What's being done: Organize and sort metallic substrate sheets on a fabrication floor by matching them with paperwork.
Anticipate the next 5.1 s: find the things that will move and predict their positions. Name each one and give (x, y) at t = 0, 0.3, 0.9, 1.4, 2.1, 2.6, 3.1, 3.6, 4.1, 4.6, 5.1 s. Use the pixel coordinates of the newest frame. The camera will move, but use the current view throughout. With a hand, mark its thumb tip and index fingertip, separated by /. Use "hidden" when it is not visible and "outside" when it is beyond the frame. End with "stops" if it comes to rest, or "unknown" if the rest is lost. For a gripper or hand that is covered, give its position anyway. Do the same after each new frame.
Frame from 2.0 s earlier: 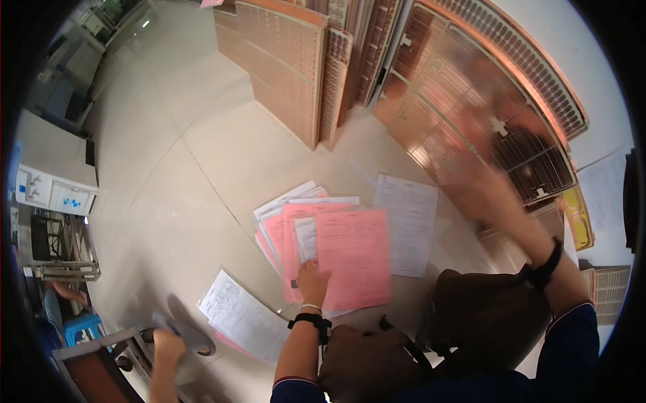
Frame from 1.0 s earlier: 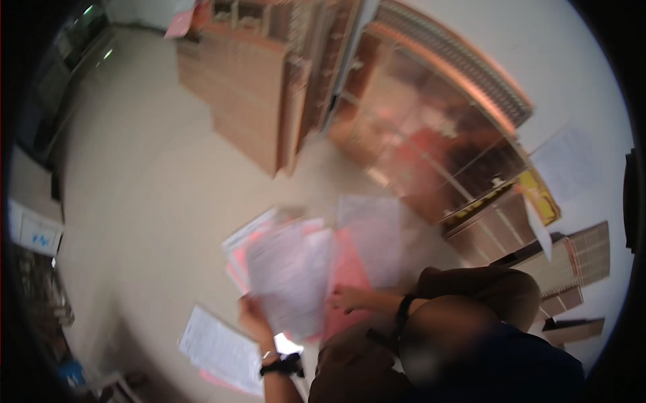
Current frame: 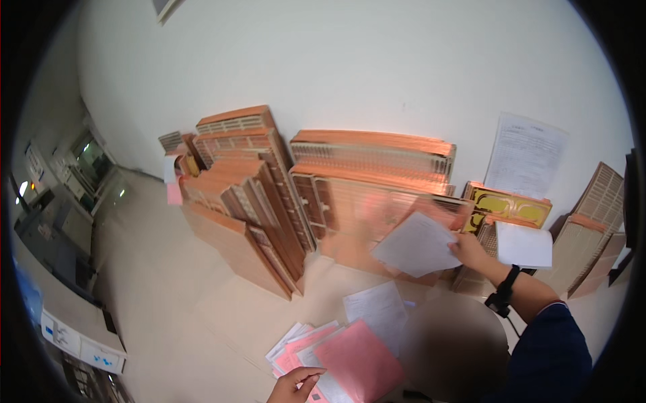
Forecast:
white form with blue mark in plastic sleeve: (417, 245) (401, 244) (493, 168) (440, 125) (430, 133) (411, 198) (397, 187) (405, 242) stops
copper sheet with oval pattern: (371, 164) (371, 164) (371, 164) (371, 164) (371, 164) (371, 164) (371, 164) (371, 164) (354, 181) (368, 162) (436, 50)
stack of copper sheets with cross marks: (368, 222) (368, 222) (352, 210) (359, 231) (356, 237) (339, 222) (364, 217) (325, 263) (336, 262) (339, 252) (337, 262)
left hand: (316, 378)/(322, 371) (326, 343)/(332, 338) (398, 185)/(365, 194) (391, 214)/(351, 215) (385, 229)/(345, 224) (380, 217)/(378, 213) (386, 216)/(365, 210) (380, 249)/(353, 249) (385, 251)/(353, 257) (391, 246)/(356, 255) (387, 244)/(357, 244)
right hand: (451, 248)/(451, 243) (432, 245)/(433, 244) (565, 161)/(563, 165) (499, 122)/(500, 130) (492, 123)/(482, 110) (457, 204)/(442, 192) (450, 209)/(452, 207) (446, 214)/(443, 206) (428, 175)/(420, 153) (435, 146)/(443, 145) (609, 98)/(596, 93)

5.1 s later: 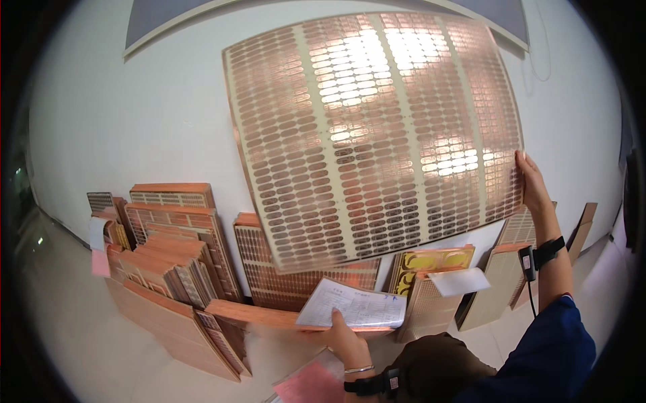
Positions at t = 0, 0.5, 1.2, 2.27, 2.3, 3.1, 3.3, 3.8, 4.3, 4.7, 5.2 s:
white form with blue mark in plastic sleeve: (353, 306) (352, 309) (358, 307) (373, 313) (373, 313) (377, 310) (376, 311) (376, 310) (381, 303) (359, 296) (357, 291)
copper sheet with oval pattern: (376, 141) (365, 184) (343, 191) (341, 201) (343, 199) (340, 195) (340, 196) (342, 197) (340, 160) (339, 146) (300, 254)
stack of copper sheets with cross marks: (288, 338) (286, 335) (295, 326) (293, 329) (293, 329) (295, 326) (295, 326) (296, 328) (288, 317) (292, 317) (294, 317)
left hand: (337, 312)/(305, 318) (336, 312)/(303, 318) (341, 308)/(306, 322) (348, 306)/(309, 316) (349, 306)/(309, 317) (350, 305)/(308, 326) (348, 305)/(308, 324) (346, 305)/(308, 322) (347, 299)/(313, 309) (347, 299)/(315, 319) (343, 291)/(333, 293)
right hand: (520, 151)/(508, 150) (479, 179)/(469, 182) (477, 207)/(465, 206) (477, 218)/(458, 216) (478, 217)/(459, 216) (478, 217)/(457, 215) (479, 217)/(457, 214) (476, 217)/(456, 215) (513, 140)/(497, 140) (484, 124)/(472, 130) (347, 228)/(350, 227)

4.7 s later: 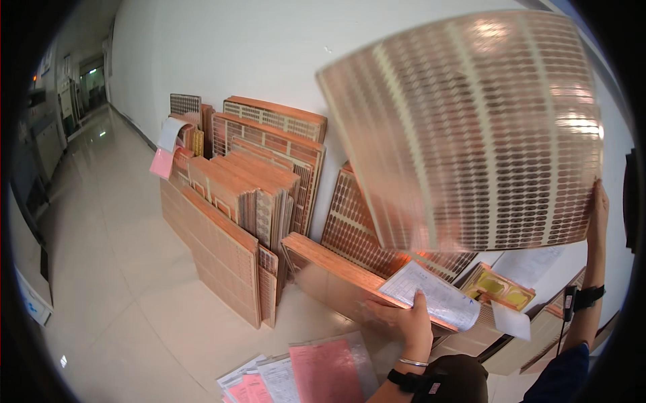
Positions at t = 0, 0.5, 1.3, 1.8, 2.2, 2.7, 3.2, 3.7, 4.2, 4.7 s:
white form with blue mark in plastic sleeve: (432, 295) (433, 288) (440, 237) (450, 242) stops
pink form in plastic sleeve: (326, 373) (326, 373) (326, 373) (319, 381) (341, 374) stops
copper sheet with oval pattern: (479, 136) (395, 228) (382, 199) stops
stack of copper sheets with cross marks: (348, 287) (350, 289) (377, 270) stops
white form in plastic sleeve: (278, 382) (278, 382) (278, 382) (278, 382) (280, 395) (286, 390) (299, 375) stops
pink form in plastic sleeve: hidden hidden hidden (266, 401) (262, 397) (265, 396) (277, 397) (298, 390) (300, 391) (292, 374)
white form in plastic sleeve: hidden hidden hidden hidden hidden hidden hidden (275, 396) (290, 395) (283, 396)
left hand: (424, 294)/(379, 300) (426, 284)/(410, 281) (348, 339)/(351, 323) outside outside outside outside outside outside outside
right hand: (598, 181)/(586, 181) (454, 222)/(455, 221) (466, 263)/(458, 249) (344, 397)/(331, 394) outside outside outside outside outside outside/(284, 394)

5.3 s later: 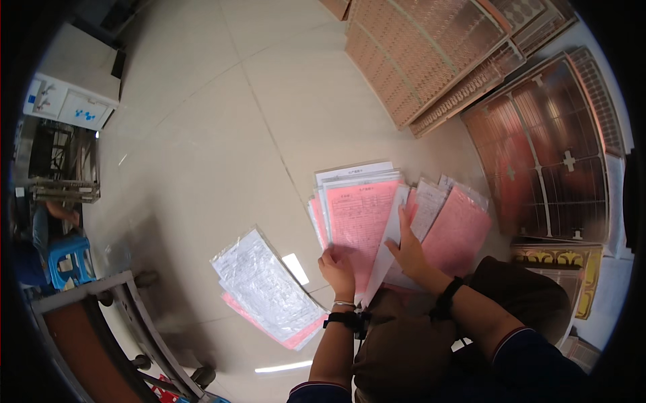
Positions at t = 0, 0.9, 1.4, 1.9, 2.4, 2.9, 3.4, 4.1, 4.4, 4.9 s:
pink form in plastic sleeve: (411, 207) (424, 215) stops
pink form in plastic sleeve: (358, 222) (394, 220) hidden hidden hidden hidden hidden hidden hidden hidden
bunch of white forms in plastic sleeves: (353, 174) (352, 215) (358, 215) (356, 214) (359, 215) (360, 218) (366, 217) (383, 223) stops
left hand: (341, 256)/(334, 248) (342, 252)/(332, 241) (376, 263)/(377, 261) (339, 248)/(328, 239) (375, 260)/(375, 254) (349, 261)/(342, 249) (341, 259)/(333, 252) (338, 251)/(326, 243) (335, 255)/(328, 250) (343, 253)/(349, 251)
right hand: (389, 239)/(401, 208) (383, 244)/(387, 247) (383, 245)/(389, 247) (383, 247)/(387, 245) (378, 251)/(385, 247) (381, 250)/(386, 247) (381, 250)/(386, 247) (381, 250)/(388, 250) (380, 250)/(387, 251) (385, 250)/(393, 235)

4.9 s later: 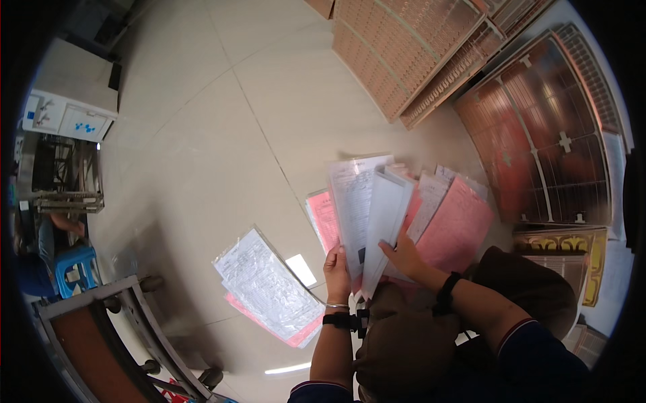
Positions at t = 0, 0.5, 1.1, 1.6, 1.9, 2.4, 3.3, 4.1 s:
bunch of white forms in plastic sleeves: (373, 217) (375, 210) (374, 206) (379, 209) (376, 208) (378, 205) stops
pink form in plastic sleeve: (325, 217) (325, 217) (325, 217) (348, 215) (360, 213) (364, 216) (365, 218) (380, 216)
left hand: (340, 249)/(345, 247) (350, 248)/(327, 231) (356, 251)/(331, 236) (342, 257)/(331, 249) (349, 250)/(347, 243) (350, 251)/(352, 242) (337, 250)/(348, 252) (351, 255)/(329, 240)
right hand: (381, 244)/(389, 229) (383, 242)/(404, 203) (373, 247)/(375, 241) (382, 247)/(378, 226) (373, 256)/(368, 249) (372, 249)/(373, 250) (375, 248)/(375, 250) (372, 253)/(372, 251)

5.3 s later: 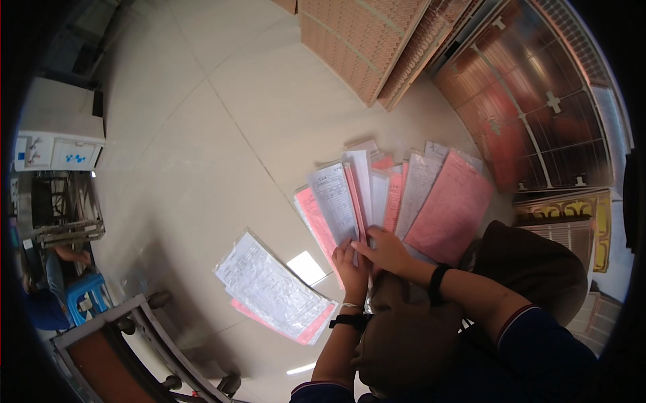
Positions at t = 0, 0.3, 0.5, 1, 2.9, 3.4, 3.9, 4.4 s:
white form with blue mark in plastic sleeve: (609, 133) (609, 133) (609, 133) (609, 133) (609, 133) (605, 159) (606, 164) (608, 169)
stack of copper sheets with cross marks: (525, 106) (525, 106) (525, 106) (525, 106) (525, 106) (482, 52) stops
pink form in plastic sleeve: (353, 199) (364, 191) hidden hidden hidden hidden hidden hidden
left hand: (360, 251)/(354, 243) (356, 247)/(348, 236) (333, 241)/(326, 235) (257, 256)/(262, 243) (604, 116)/(610, 102) (606, 116)/(611, 103) unknown
right hand: (360, 243)/(368, 239) (366, 238)/(372, 238) (358, 244)/(362, 244) (392, 205)/(379, 117) unknown

